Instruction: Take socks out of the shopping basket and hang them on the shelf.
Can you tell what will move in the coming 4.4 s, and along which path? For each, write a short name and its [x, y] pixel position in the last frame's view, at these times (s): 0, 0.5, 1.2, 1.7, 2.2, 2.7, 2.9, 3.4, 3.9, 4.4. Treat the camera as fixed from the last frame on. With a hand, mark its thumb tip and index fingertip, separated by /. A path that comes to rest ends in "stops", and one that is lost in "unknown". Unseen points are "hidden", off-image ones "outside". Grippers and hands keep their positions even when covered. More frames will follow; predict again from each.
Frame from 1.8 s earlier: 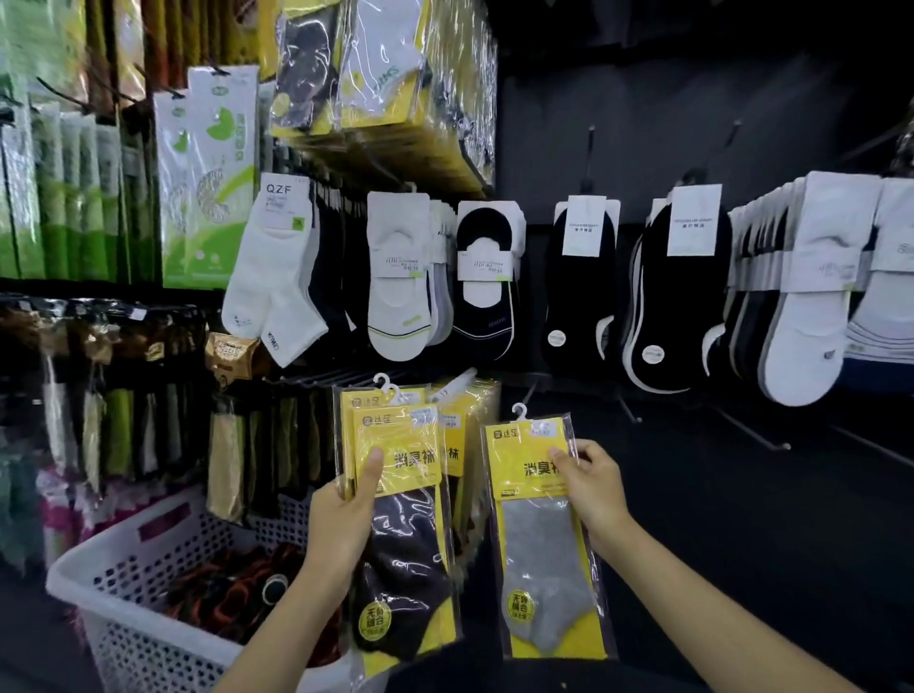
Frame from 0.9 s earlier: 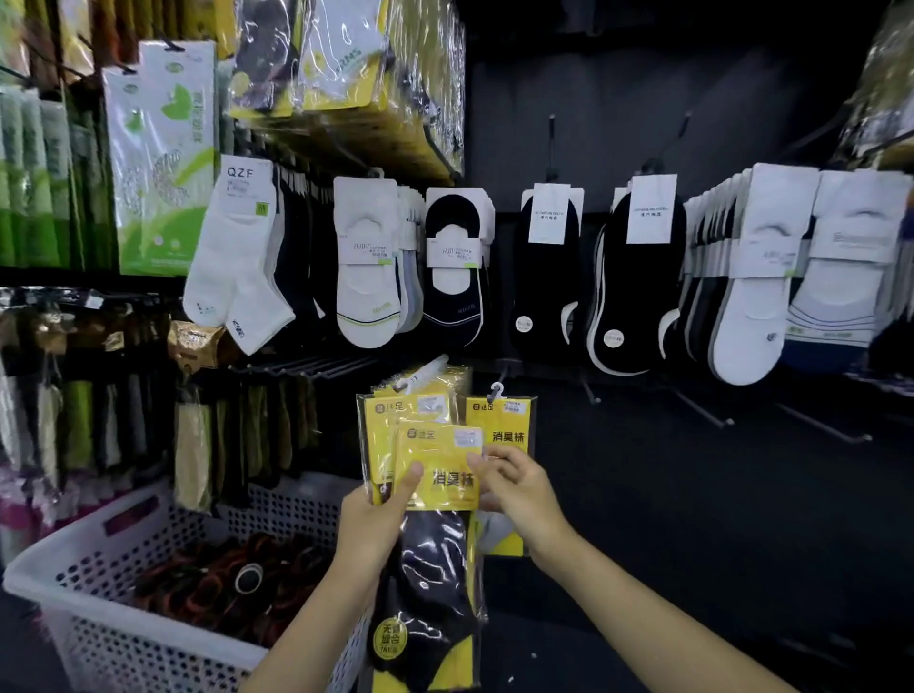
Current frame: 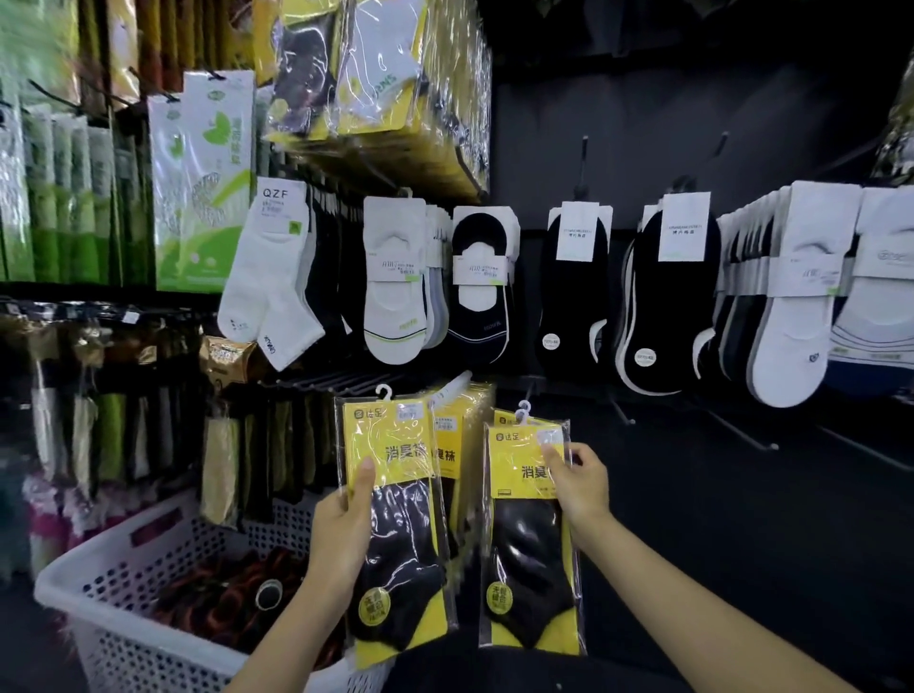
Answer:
yellow pack of black socks: [531, 536] [521, 488] hidden hidden hidden hidden hidden hidden hidden hidden
yellow pack of black socks: [397, 526] [418, 541] [544, 544] [527, 516] [515, 477] stops
left hand: [369, 459]/[347, 514] [394, 472]/[374, 528] [503, 498]/[506, 482] [493, 505]/[484, 488] outside outside outside outside outside outside
right hand: [545, 445]/[547, 455] [558, 477]/[566, 482] [565, 469]/[560, 466] [544, 471]/[549, 485] outside outside outside outside outside outside

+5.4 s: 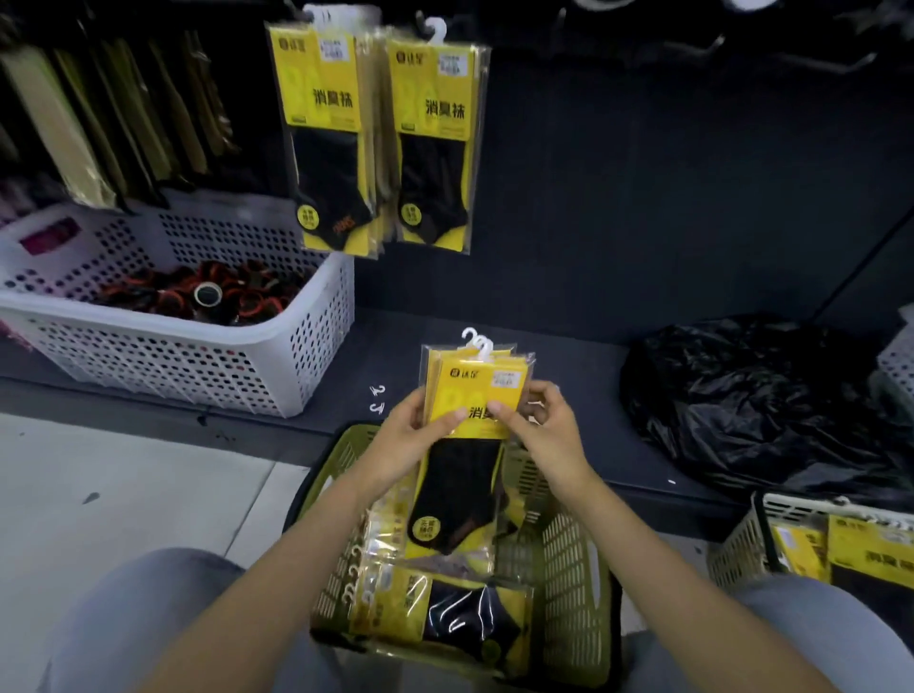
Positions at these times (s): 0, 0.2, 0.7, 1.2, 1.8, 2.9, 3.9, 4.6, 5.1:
yellow pack of black socks with red logo: [464, 457] [460, 411] [458, 290] [437, 177] [439, 169] [393, 147] hidden hidden hidden
yellow pack of black socks with red logo: hidden [407, 405] [363, 273] [315, 194] [322, 192] [451, 184] [433, 84] [433, 84] hidden
yellow pack of black socks: hidden hidden [302, 272] [240, 185] [249, 179] [291, 183] [365, 220] [435, 181] [436, 153]
yellow pack of white socks with green logo: hidden hidden hidden [209, 119] [219, 122] [235, 133] [323, 148] [331, 234] [329, 241]
left hand: [465, 415]/[461, 392] [447, 348]/[433, 332] [312, 179]/[323, 201] [233, 67]/[250, 133] [245, 73]/[264, 125] [243, 85]/[255, 151] [356, 108]/[358, 116] [267, 91]/[274, 151] [264, 105]/[265, 162]
right hand: [488, 406]/[506, 390] [482, 348]/[492, 333] [495, 204]/[484, 191] [463, 88]/[458, 78] [458, 85]/[459, 88] [473, 82]/[466, 84] [403, 116]/[398, 121] [454, 79]/[443, 71] [476, 116]/[487, 130]

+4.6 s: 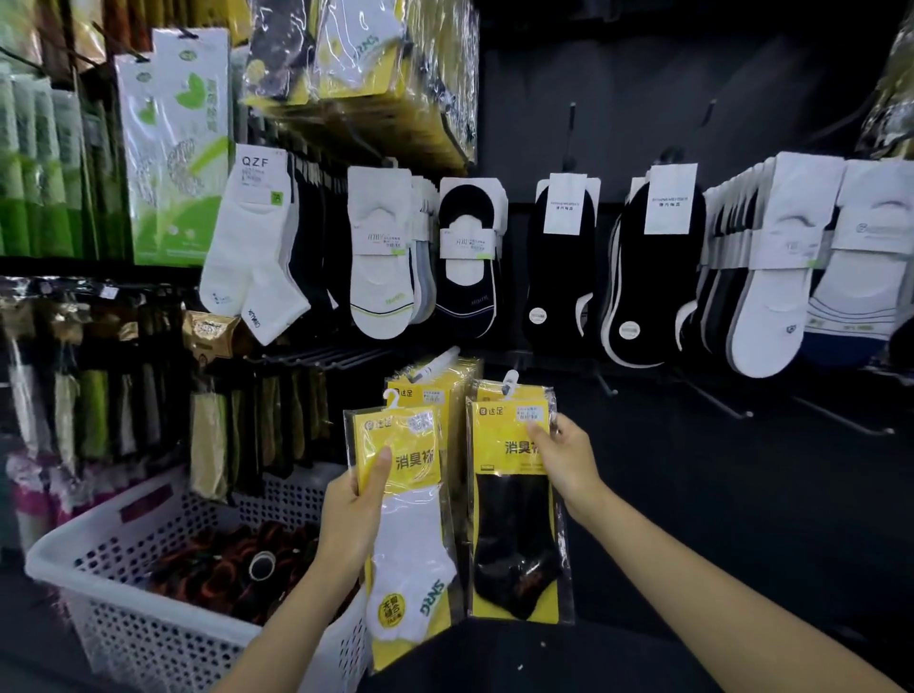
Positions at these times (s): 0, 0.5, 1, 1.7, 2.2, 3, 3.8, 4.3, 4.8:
yellow pack of black socks: [517, 507] [510, 465] [520, 421] hidden hidden hidden hidden hidden hidden
yellow pack of white socks with green logo: [407, 532] [402, 536] [482, 554] [511, 498] [503, 451] stops
yellow pack of black socks: hidden hidden hidden hidden hidden outside outside [559, 684] [545, 624]
left hand: [391, 448]/[388, 493] [385, 455]/[377, 498] [477, 467]/[488, 478] [467, 462]/[465, 458] [478, 651]/[468, 627] outside outside [530, 683]/[525, 662] [520, 601]/[493, 563]
right hand: [529, 421]/[521, 416] [542, 434]/[552, 444] [508, 474]/[505, 474] [524, 435]/[536, 441] [558, 645]/[564, 630] outside outside outside [545, 588]/[555, 581]

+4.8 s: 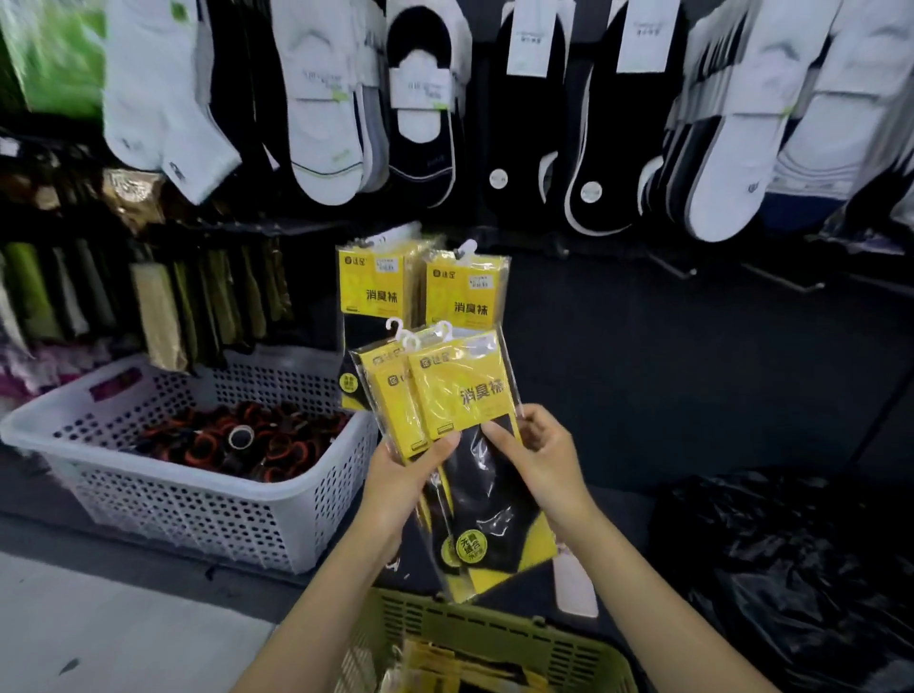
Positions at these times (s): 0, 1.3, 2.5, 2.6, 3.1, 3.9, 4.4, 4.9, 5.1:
yellow pack of black socks: [483, 457] [463, 333] [424, 341] hidden hidden hidden hidden hidden hidden
yellow pack of black socks with olive logo: [414, 421] [339, 361] [442, 334] [433, 335] [423, 300] [423, 300] hidden hidden hidden
yellow pack of gray socks with dark logo: hidden hidden [344, 397] [343, 398] [378, 413] [477, 375] [462, 353] [474, 339] hidden
yellow pack of black socks: hidden hidden [306, 317] [305, 316] [342, 339] [365, 378] [363, 379] [423, 378] [445, 375]
left hand: [457, 436]/[438, 412] [357, 334]/[337, 376] [323, 328]/[293, 377] [322, 330]/[293, 379] [366, 344]/[331, 382] [336, 317]/[312, 364] [331, 321]/[306, 366] [402, 316]/[388, 369] [431, 314]/[438, 346]
right hand: [483, 428]/[494, 423] [488, 331]/[502, 334] [485, 303]/[482, 306] [482, 305]/[479, 305] [477, 330]/[474, 341] [499, 303]/[495, 304] [480, 297]/[487, 305] [452, 284]/[446, 288] [465, 287]/[461, 298]

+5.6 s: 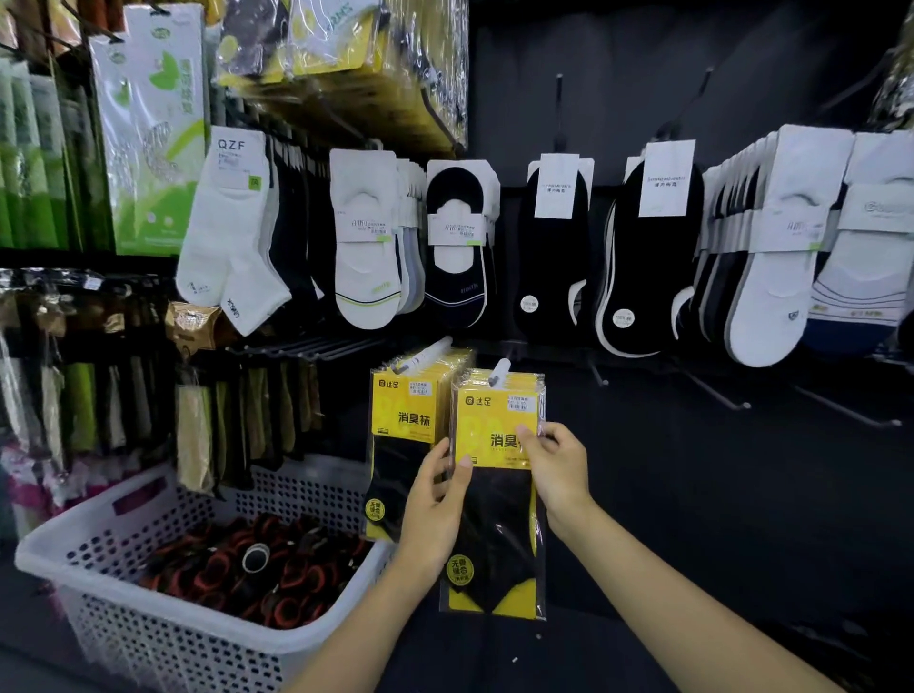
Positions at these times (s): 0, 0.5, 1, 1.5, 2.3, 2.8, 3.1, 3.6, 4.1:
yellow pack of black socks: [494, 500] [500, 462] [503, 449] stops
yellow pack of black socks: hidden hidden hidden outside outside outside outside [557, 617] [529, 589]
left hand: [467, 454]/[448, 428] [489, 428]/[460, 413] [483, 624]/[471, 601] outside outside outside outside [527, 614]/[534, 601] [502, 584]/[477, 547]
right hand: [518, 426]/[519, 433] [519, 411]/[525, 425] [545, 615]/[549, 609] outside outside outside outside [620, 665]/[613, 632] [534, 520]/[544, 496]

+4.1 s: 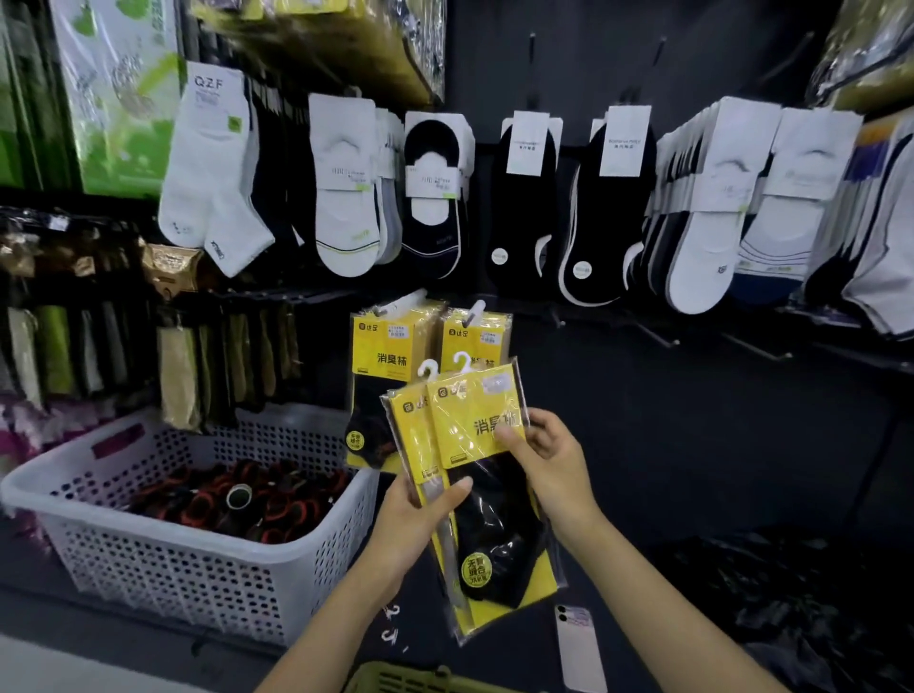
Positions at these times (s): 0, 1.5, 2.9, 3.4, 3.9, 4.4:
yellow pack of black socks: [493, 486] [471, 340] hidden hidden hidden hidden
yellow pack of gray socks with dark logo: [426, 464] [419, 446] [432, 359] [432, 359] hidden hidden
yellow pack of black socks: hidden hidden [357, 469] [424, 486] [470, 433] [465, 407]
yellow pack of black socks with red logo: hidden hidden [318, 389] [378, 399] [361, 440] [367, 446]
left hand: [471, 481]/[451, 457] [428, 410]/[425, 417] [345, 396]/[317, 438] [391, 397]/[392, 431] [343, 386]/[329, 425] [350, 393]/[330, 431]
right hand: [498, 432]/[507, 415] [453, 394]/[455, 402] [493, 403]/[490, 413] [456, 404]/[450, 407] [494, 354]/[482, 348] [498, 375]/[517, 383]

